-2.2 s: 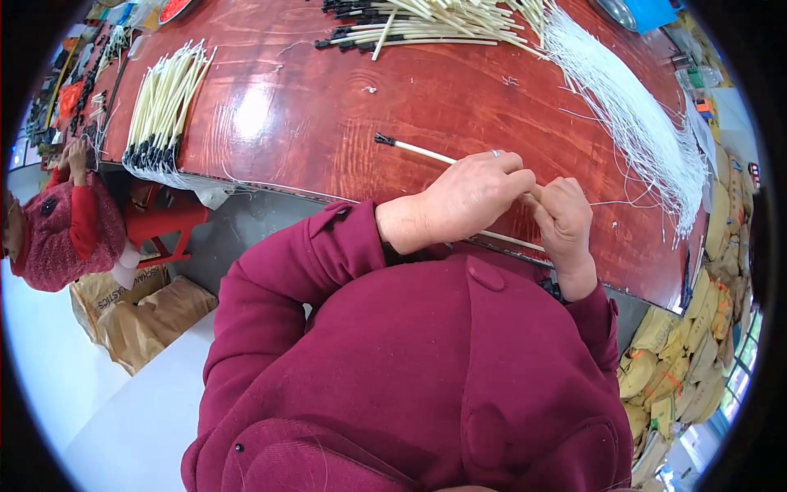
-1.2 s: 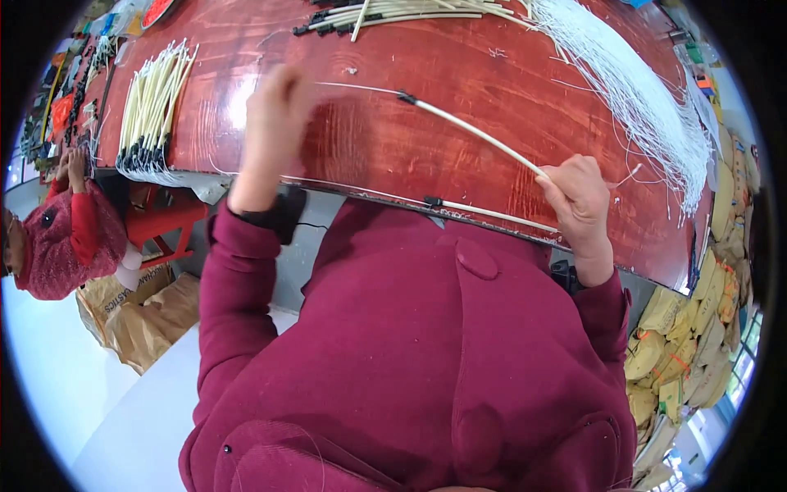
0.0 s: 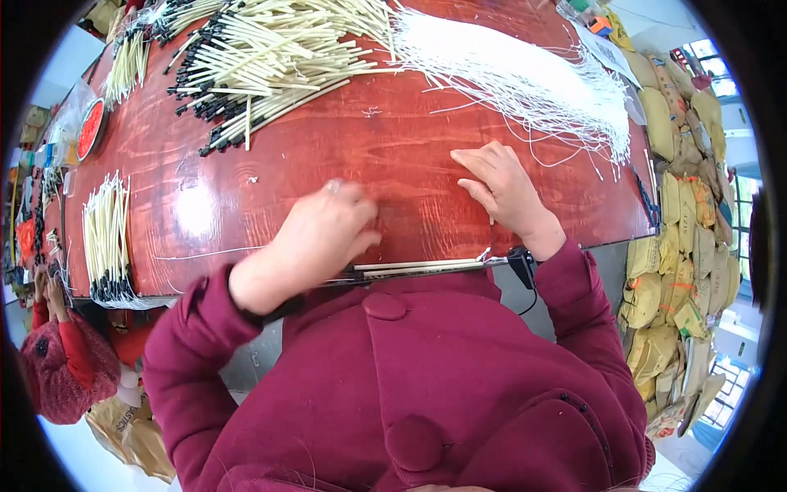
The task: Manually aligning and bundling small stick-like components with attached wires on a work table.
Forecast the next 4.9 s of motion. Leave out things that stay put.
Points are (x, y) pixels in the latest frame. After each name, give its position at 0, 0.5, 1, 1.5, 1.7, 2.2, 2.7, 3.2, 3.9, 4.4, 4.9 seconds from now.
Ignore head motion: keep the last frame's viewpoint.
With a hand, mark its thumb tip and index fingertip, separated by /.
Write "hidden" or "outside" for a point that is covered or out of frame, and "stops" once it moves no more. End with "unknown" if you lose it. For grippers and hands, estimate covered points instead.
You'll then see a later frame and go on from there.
cream tube with black tip: hidden hidden hidden hidden hidden (256, 40) (205, 187) (215, 258) (223, 254) (312, 207) (317, 209)
thin white string: (523, 123) (493, 123) (394, 167) (390, 178) (402, 170) (403, 170) (403, 168) (394, 170) (400, 174) (417, 180) (426, 193)
left hand: (370, 243)/(369, 221) (425, 140)/(426, 134) (296, 221)/(296, 218) (283, 198)/(273, 191) (279, 175)/(264, 172) (272, 40)/(274, 30) (244, 164)/(250, 151) (244, 238)/(246, 228) (253, 232)/(255, 223) (371, 228)/(365, 227) (280, 231)/(265, 212)
right hand: (466, 183)/(455, 153) (485, 192)/(481, 160) (447, 178)/(447, 136) (443, 208)/(449, 162) (448, 204)/(453, 159) (447, 204)/(451, 161) (458, 200)/(458, 162) (447, 199)/(447, 159) (445, 211)/(447, 161) (398, 255)/(388, 199) (419, 215)/(405, 168)

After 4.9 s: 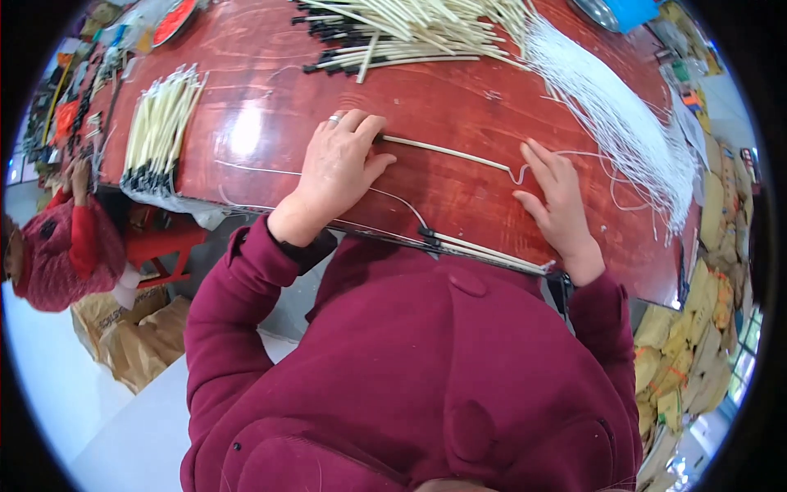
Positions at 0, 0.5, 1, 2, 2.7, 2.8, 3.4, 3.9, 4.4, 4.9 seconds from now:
cream tube with black tip: (440, 149) (427, 149) (429, 146) (430, 147) (481, 194) (493, 207) (492, 228) (484, 232) stops
thin white string: (519, 180) (515, 165) (515, 161) (512, 158) (352, 175) (392, 199) stops
left hand: (390, 157)/(384, 132) (437, 154)/(444, 148) (437, 154)/(449, 147) (360, 154)/(342, 146) (194, 165)/(187, 157) (218, 148)/(209, 135) (469, 210)/(481, 187) (572, 129)/(575, 119) (580, 125)/(581, 122) (566, 117)/(564, 113)
right hand: (521, 194)/(526, 147) (508, 212)/(510, 171) (498, 214)/(511, 160) (507, 177)/(514, 135) (531, 213)/(535, 203) (538, 228)/(546, 204) (594, 158)/(611, 139) (578, 179)/(592, 157) (581, 191)/(594, 167) (577, 196)/(591, 169)

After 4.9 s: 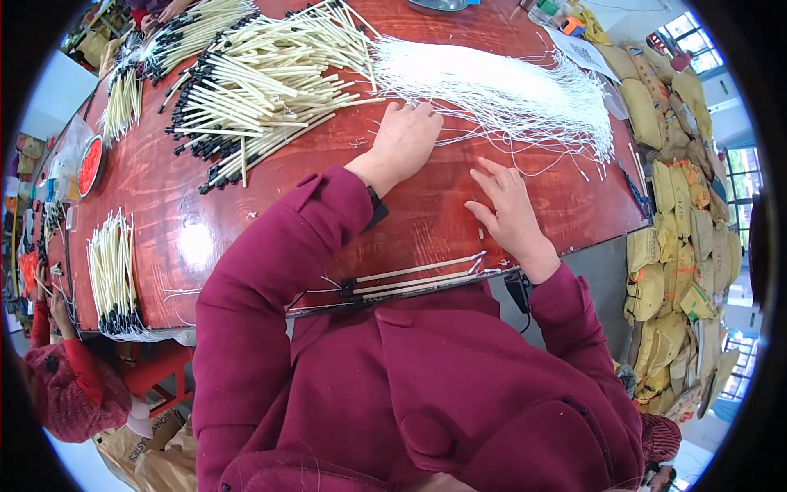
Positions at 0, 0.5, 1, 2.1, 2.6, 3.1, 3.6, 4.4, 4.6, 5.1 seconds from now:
cream tube with black tip: hidden hidden hidden hidden (214, 138) (205, 226) (223, 277) (226, 272) (237, 265) (322, 231)
thin white string: (492, 133) (487, 134) (448, 157) (393, 212) (391, 213) (390, 214) (390, 215) (388, 212) (387, 212) (409, 202)
left hand: (431, 134)/(429, 131) (430, 137)/(430, 133) (362, 224)/(364, 220) (264, 253)/(254, 257) (206, 156)/(205, 147) (213, 231)/(216, 214) (231, 276)/(232, 263) (237, 273)/(239, 260) (246, 268)/(249, 258) (318, 258)/(311, 235)
right hand: (472, 205)/(475, 173) (469, 208)/(469, 176) (451, 209)/(448, 167) unknown

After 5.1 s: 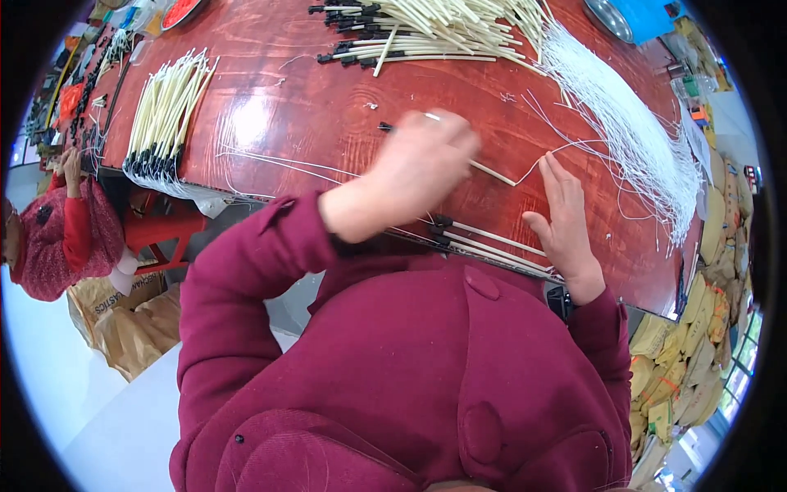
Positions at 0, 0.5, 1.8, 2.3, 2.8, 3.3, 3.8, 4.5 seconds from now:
cream tube with black tip: (450, 153) (453, 161) (501, 240) stops
thin white string: (526, 175) (379, 134) (406, 196) stops
thin white string: hidden hidden (626, 158) (620, 154) (565, 155) (533, 165) (527, 166) (519, 168)
left hand: (460, 170)/(468, 145) (332, 110)/(329, 105) (566, 115)/(568, 106) (550, 131)/(546, 128) (446, 149)/(450, 146) (412, 117)/(406, 98) (413, 10)/(423, 3) (418, 10)/(439, 7)
right hand: (518, 214)/(542, 160) (513, 182)/(516, 180) (589, 220)/(599, 201) (588, 215)/(600, 187) (561, 193)/(572, 152) (558, 217)/(571, 173) unknown

